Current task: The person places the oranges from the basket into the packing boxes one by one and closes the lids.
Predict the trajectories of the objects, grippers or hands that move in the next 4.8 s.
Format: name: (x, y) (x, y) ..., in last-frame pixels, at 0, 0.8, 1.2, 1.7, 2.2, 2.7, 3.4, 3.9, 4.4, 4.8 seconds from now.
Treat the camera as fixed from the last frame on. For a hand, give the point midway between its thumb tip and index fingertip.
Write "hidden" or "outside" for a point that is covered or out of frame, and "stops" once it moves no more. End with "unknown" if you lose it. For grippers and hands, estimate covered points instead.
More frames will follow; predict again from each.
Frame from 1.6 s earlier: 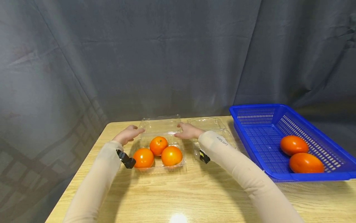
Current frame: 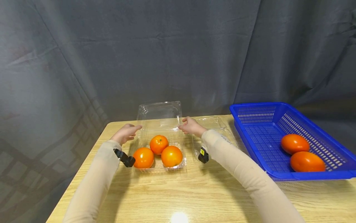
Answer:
left hand: (138, 128) (138, 127) (138, 127) (136, 125) (136, 124) (133, 120) (128, 116) (125, 112) stops
right hand: (182, 125) (181, 125) (181, 125) (181, 124) (181, 123) (182, 120) (181, 115) stops

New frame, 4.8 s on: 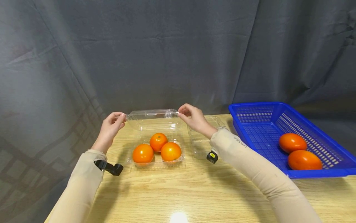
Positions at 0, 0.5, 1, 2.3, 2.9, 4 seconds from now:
clear plastic clamshell box with hinged lid: (155, 134) (155, 135) (156, 136) (155, 141) stops
left hand: (125, 115) (125, 118) (125, 121) (125, 130) (125, 135) (126, 145)
right hand: (180, 114) (180, 118) (181, 120) (182, 133) (182, 138) (183, 146)

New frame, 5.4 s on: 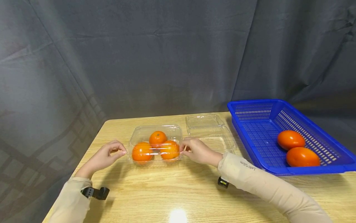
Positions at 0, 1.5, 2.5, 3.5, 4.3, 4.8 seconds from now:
left hand: (126, 156) (130, 163) stops

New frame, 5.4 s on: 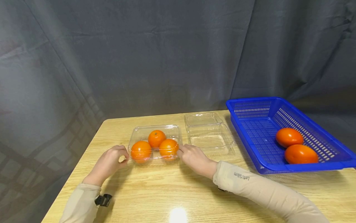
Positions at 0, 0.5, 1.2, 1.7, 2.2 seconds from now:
left hand: (126, 162) (126, 163) (127, 163) (137, 156) unknown

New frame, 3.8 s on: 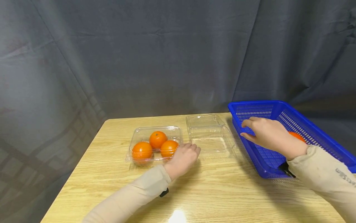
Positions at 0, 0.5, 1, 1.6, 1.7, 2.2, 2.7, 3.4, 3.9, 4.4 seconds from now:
oval orange fruit: (296, 137) (296, 137) (296, 137) (296, 137) (296, 137) (296, 137) (296, 137) (296, 137) (296, 137) (290, 143)
right hand: (246, 133) (253, 130) (259, 128) (266, 128) (268, 128) (274, 129) (280, 132) (285, 133) unknown

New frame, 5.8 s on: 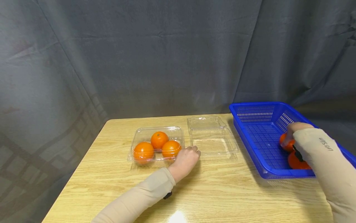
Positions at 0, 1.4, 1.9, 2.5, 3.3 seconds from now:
oval orange fruit: (291, 142) hidden hidden (288, 129) hidden

